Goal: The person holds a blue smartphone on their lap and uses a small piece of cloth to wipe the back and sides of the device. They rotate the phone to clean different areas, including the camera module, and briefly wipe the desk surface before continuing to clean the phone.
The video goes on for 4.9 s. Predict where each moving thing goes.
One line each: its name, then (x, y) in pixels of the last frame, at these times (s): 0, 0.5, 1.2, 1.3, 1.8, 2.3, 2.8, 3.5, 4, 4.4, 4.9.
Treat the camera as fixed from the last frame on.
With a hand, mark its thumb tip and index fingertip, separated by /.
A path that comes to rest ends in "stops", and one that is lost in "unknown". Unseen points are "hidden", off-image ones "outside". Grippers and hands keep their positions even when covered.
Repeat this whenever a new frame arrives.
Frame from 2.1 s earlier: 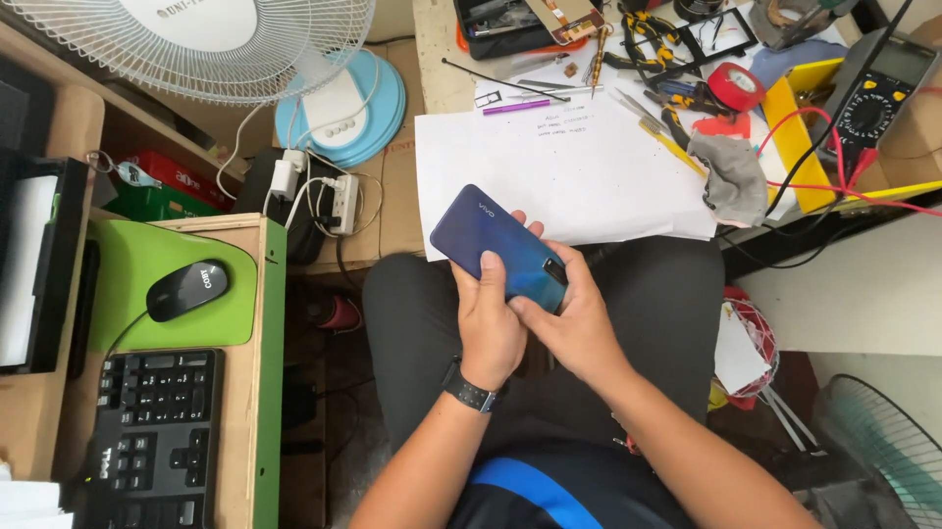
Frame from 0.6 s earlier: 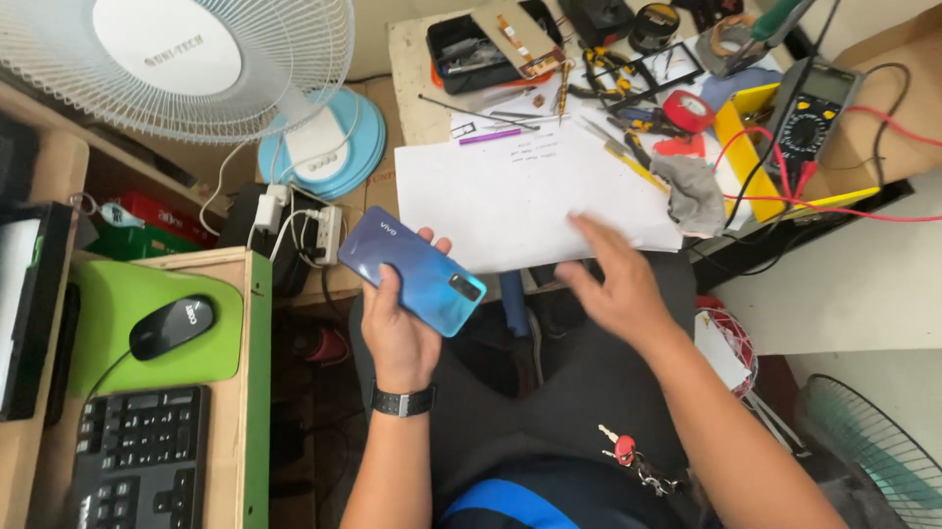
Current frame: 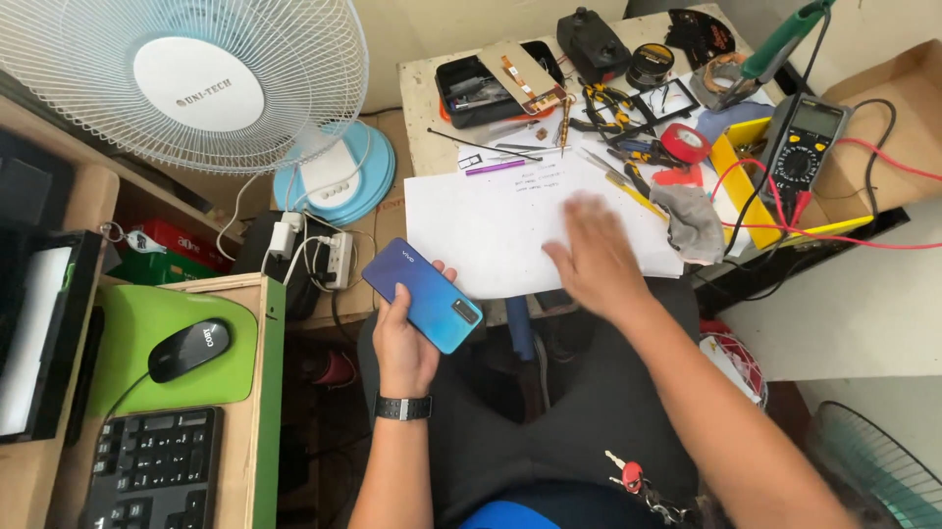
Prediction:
right hand: (547, 245)/(566, 206) (553, 227)/(581, 194) (507, 280)/(497, 275) (513, 235)/(504, 216) (475, 224)/(466, 213) (475, 261)/(461, 255) (497, 330)/(477, 319) (466, 308)/(454, 268) (487, 331)/(472, 303) (563, 277)/(567, 236) (474, 269)/(473, 238)

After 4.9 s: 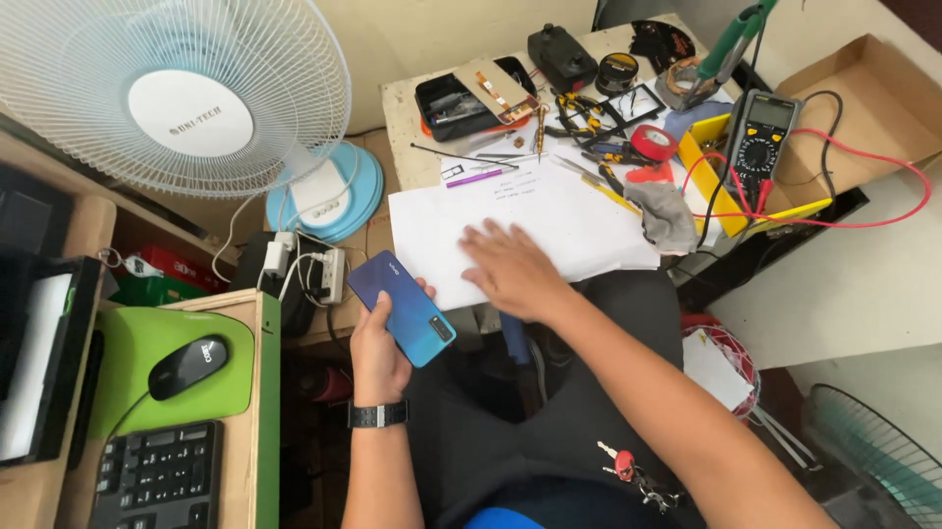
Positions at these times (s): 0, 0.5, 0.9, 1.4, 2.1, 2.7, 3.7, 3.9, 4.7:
blue smartphone: (400, 309) (403, 307) (401, 309) (401, 307) (402, 308) (402, 305) (497, 331) (500, 340) (511, 352)
left hand: (385, 293)/(387, 276) (387, 292)/(389, 277) (385, 293)/(386, 277) (385, 292)/(385, 275) (385, 292)/(386, 277) (388, 288)/(386, 273) (486, 316)/(486, 283) (507, 322)/(521, 305) (510, 360)/(517, 352)
right hand: (462, 273)/(460, 244) (513, 278)/(518, 246) (460, 237)/(464, 211) (520, 300)/(522, 259) (462, 243)/(484, 212) (520, 286)/(531, 246) (526, 270)/(514, 262) (524, 288)/(517, 281) (530, 328)/(535, 338)

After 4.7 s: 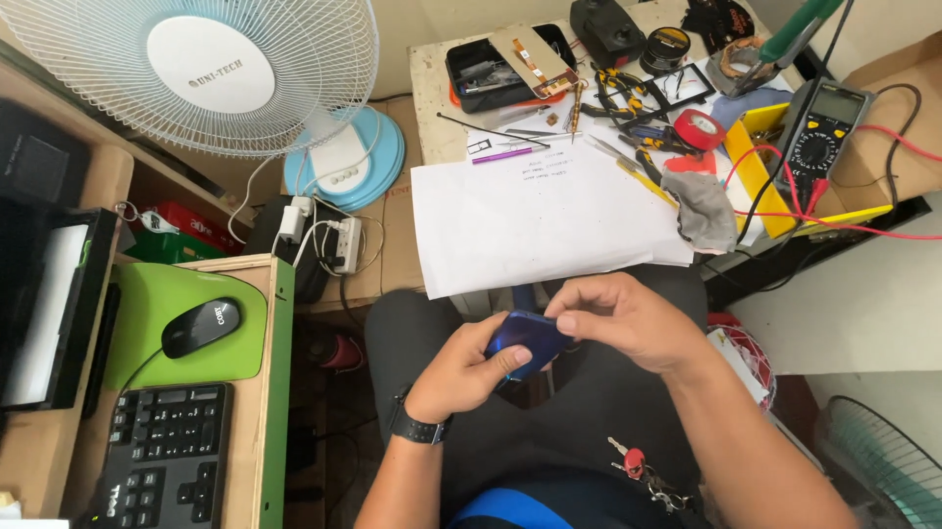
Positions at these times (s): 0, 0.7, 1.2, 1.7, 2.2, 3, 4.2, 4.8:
blue smartphone: (528, 342) (537, 348) (531, 344) (549, 347) (536, 340) (537, 357) (533, 360) (545, 350)
left hand: (526, 350)/(534, 342) (539, 353)/(547, 345) (539, 349)/(545, 345) (545, 352)/(549, 347) (539, 347)/(552, 331) (546, 356)/(564, 339) (550, 359)/(565, 345) (555, 356)/(566, 342)
right hand: (551, 320)/(555, 330) (551, 326)/(565, 338) (558, 329)/(548, 330) (568, 268)/(558, 299) (582, 336)/(561, 327) (564, 350)/(567, 355) (540, 349)/(563, 355) (565, 314)/(562, 332)

